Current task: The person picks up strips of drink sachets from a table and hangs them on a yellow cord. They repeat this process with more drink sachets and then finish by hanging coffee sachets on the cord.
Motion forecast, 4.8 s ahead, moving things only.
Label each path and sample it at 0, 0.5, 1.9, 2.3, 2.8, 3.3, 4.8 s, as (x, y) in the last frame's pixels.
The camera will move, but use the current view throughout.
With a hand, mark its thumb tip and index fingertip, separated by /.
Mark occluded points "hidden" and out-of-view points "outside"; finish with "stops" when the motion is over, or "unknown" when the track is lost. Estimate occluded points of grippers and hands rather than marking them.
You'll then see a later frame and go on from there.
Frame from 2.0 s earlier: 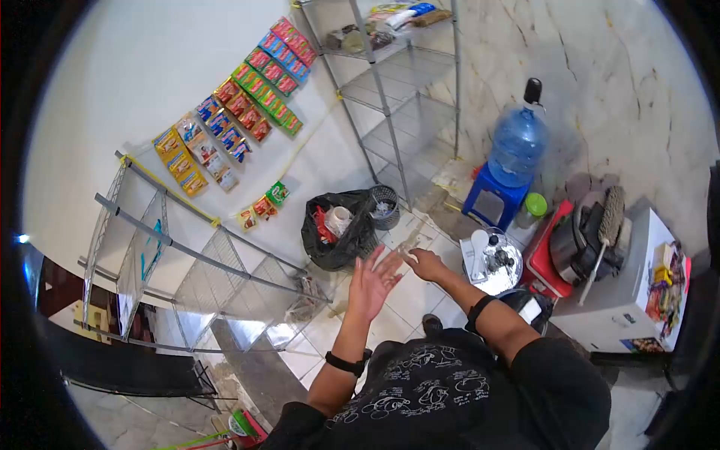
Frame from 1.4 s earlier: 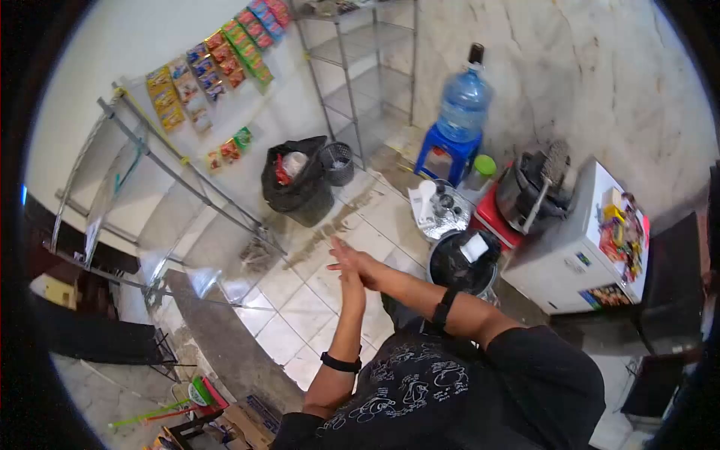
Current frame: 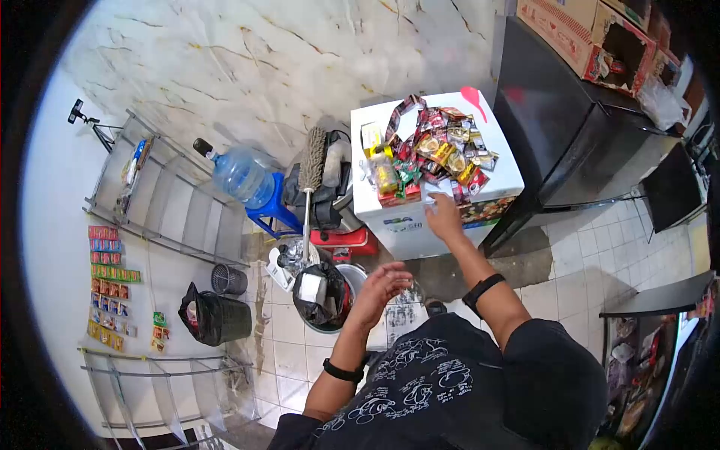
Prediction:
yellow-brown drink sachet strip: (441, 153) (440, 147) (390, 235) (400, 236) (388, 251) (313, 355) (155, 343)
black-and-gold coffee sachet strip: (479, 156) (479, 156) (469, 136) (478, 123) (485, 65) (239, 194) (143, 332)
left hand: (391, 273)/(400, 265) (398, 251)/(404, 246) (388, 247)/(384, 233) (392, 242)/(395, 240) (381, 253)/(372, 241) (300, 345)/(305, 330) (139, 344)/(143, 339)
right hand: (426, 210)/(431, 195) (451, 169)/(462, 143) (474, 136)/(477, 137) (484, 120)/(487, 111) (500, 53)/(501, 50) (243, 154)/(238, 126) (144, 325)/(137, 325)

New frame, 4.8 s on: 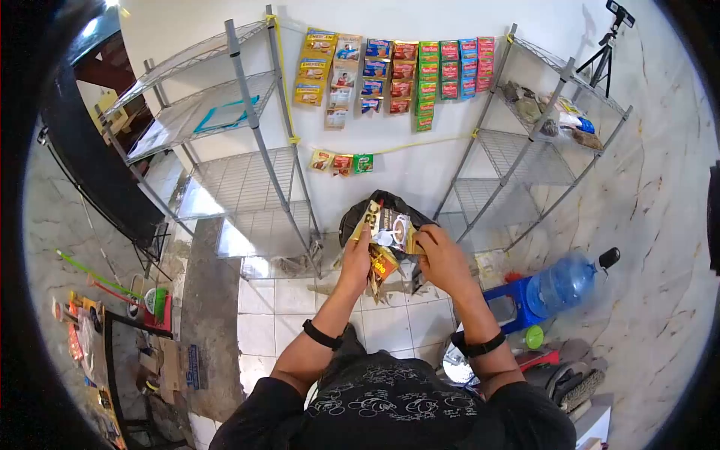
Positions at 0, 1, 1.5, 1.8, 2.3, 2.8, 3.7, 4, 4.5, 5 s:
yellow-brown drink sachet strip: (380, 265) (356, 184) (387, 175) (418, 154) (437, 161) (446, 172) (445, 170) (436, 161) (414, 157) (430, 174)
black-and-gold coffee sachet strip: (390, 228) (381, 139) (422, 133) (443, 134) (460, 146) (463, 128) (452, 131) (438, 139) (416, 147) (420, 152)
left hand: (364, 226)/(375, 225) (361, 164)/(363, 160) (390, 155)/(395, 156) (427, 128)/(429, 136) (455, 150)/(452, 151) (459, 154)/(458, 150) (447, 148)/(447, 152) (431, 143)/(433, 145) (409, 142)/(411, 143) (430, 158)/(430, 158)
right hand: (424, 257)/(418, 236) (390, 128)/(392, 120) (433, 136)/(436, 119) (450, 140)/(446, 122) (451, 132)/(440, 139) (468, 120)/(462, 110) (458, 122)/(454, 113) (442, 132)/(442, 128) (426, 140)/(423, 148) (416, 152)/(412, 151)

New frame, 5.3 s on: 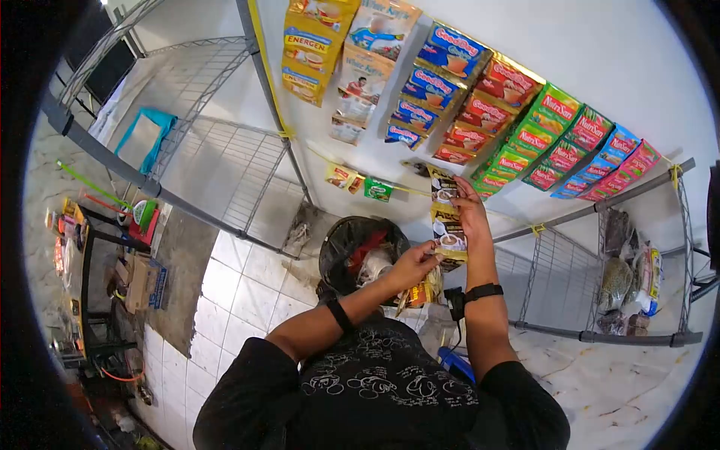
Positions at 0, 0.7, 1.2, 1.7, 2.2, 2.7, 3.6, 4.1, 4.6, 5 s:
yellow-brown drink sachet strip: (419, 294) (410, 236) (410, 210) (363, 232) (395, 220) (449, 212) (432, 212) (423, 201) (431, 208) (431, 208)
black-and-gold coffee sachet strip: (447, 216) (430, 205) (421, 197) (409, 206) (403, 205) stops
left hand: (441, 258)/(445, 252) (417, 209)/(421, 206) (414, 191)/(418, 192) (366, 208)/(371, 206) (392, 199)/(395, 193) (369, 179)/(374, 173) (340, 166)/(345, 164) (344, 171)/(350, 164) (360, 216)/(360, 212) (371, 243)/(388, 256)
right hand: (452, 203)/(452, 177) (445, 194)/(449, 185) (431, 193)/(435, 181) (419, 194)/(421, 182) (418, 208)/(414, 213) (454, 203)/(462, 199) (440, 212)/(441, 203) (426, 208)/(422, 198) (410, 215)/(415, 199) (346, 247)/(354, 225)

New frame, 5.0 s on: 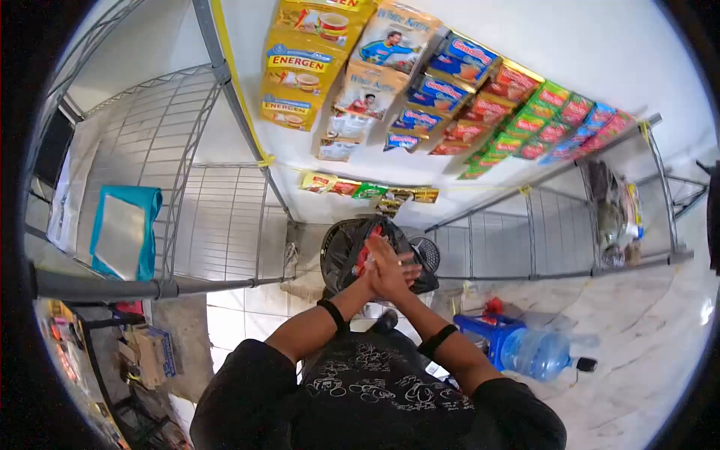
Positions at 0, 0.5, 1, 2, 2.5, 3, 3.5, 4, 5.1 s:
left hand: (388, 249)/(406, 256) (388, 335)/(403, 323) outside/(447, 447) outside outside outside outside unknown
right hand: (371, 263)/(372, 240) (405, 348)/(414, 333) (433, 436)/(417, 427) outside outside outside unknown

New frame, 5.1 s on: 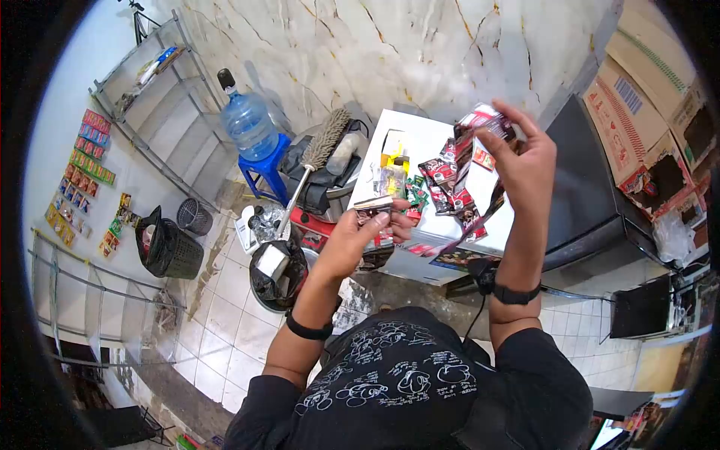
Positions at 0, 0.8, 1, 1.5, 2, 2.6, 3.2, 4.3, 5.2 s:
dark brown-red coffee sachet strip: (375, 216) (278, 275) (273, 284) (227, 301) (161, 327) (159, 351) (109, 272) (96, 237) (114, 193)
red-and-black coffee sachet strip: (480, 135) (251, 248) (243, 261) (194, 285) (139, 320) (139, 325) (110, 272) (103, 186) (103, 180)
left hand: (388, 216)/(404, 205) (254, 248)/(268, 233) (251, 261)/(257, 251) (207, 279)/(206, 269) (147, 317)/(147, 310) (138, 329)/(149, 326) (105, 265)/(107, 262) (93, 231)/(96, 231) (106, 195)/(109, 190)
right hand: (476, 135)/(495, 111) (438, 178)/(446, 169) (439, 198)/(449, 180) (249, 265)/(247, 256) (159, 326)/(157, 322) (141, 313)/(140, 313) (117, 269)/(112, 262) (107, 180)/(104, 179) (109, 176)/(104, 180)

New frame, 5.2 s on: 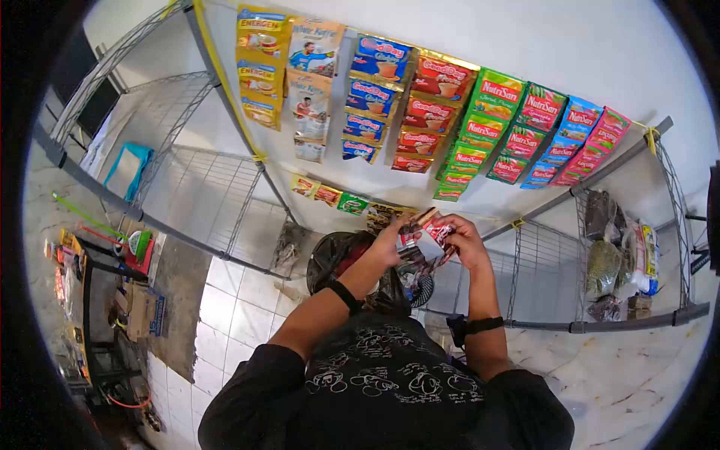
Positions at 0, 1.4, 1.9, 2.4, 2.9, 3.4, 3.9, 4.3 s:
dark brown-red coffee sachet strip: (413, 247) (394, 250) (364, 231) (397, 257) (354, 215) (296, 208) (269, 205) (298, 245)
red-and-black coffee sachet strip: (438, 233) (441, 233) (459, 231) (432, 246) (384, 213) (343, 185) (311, 198) (407, 232)
left hand: (405, 215)/(417, 220) (391, 223)/(404, 227) (368, 232)/(372, 217) (401, 219)/(416, 216) (382, 224)/(381, 205) (332, 213)/(328, 183) (300, 214)/(301, 190) (291, 208)/(310, 209)
right hand: (448, 242)/(437, 225) (452, 214)/(449, 206) (466, 230)/(461, 225) (431, 244)/(428, 232) (388, 222)/(383, 191) (352, 211)/(345, 168) (315, 219)/(312, 175) (409, 227)/(405, 201)

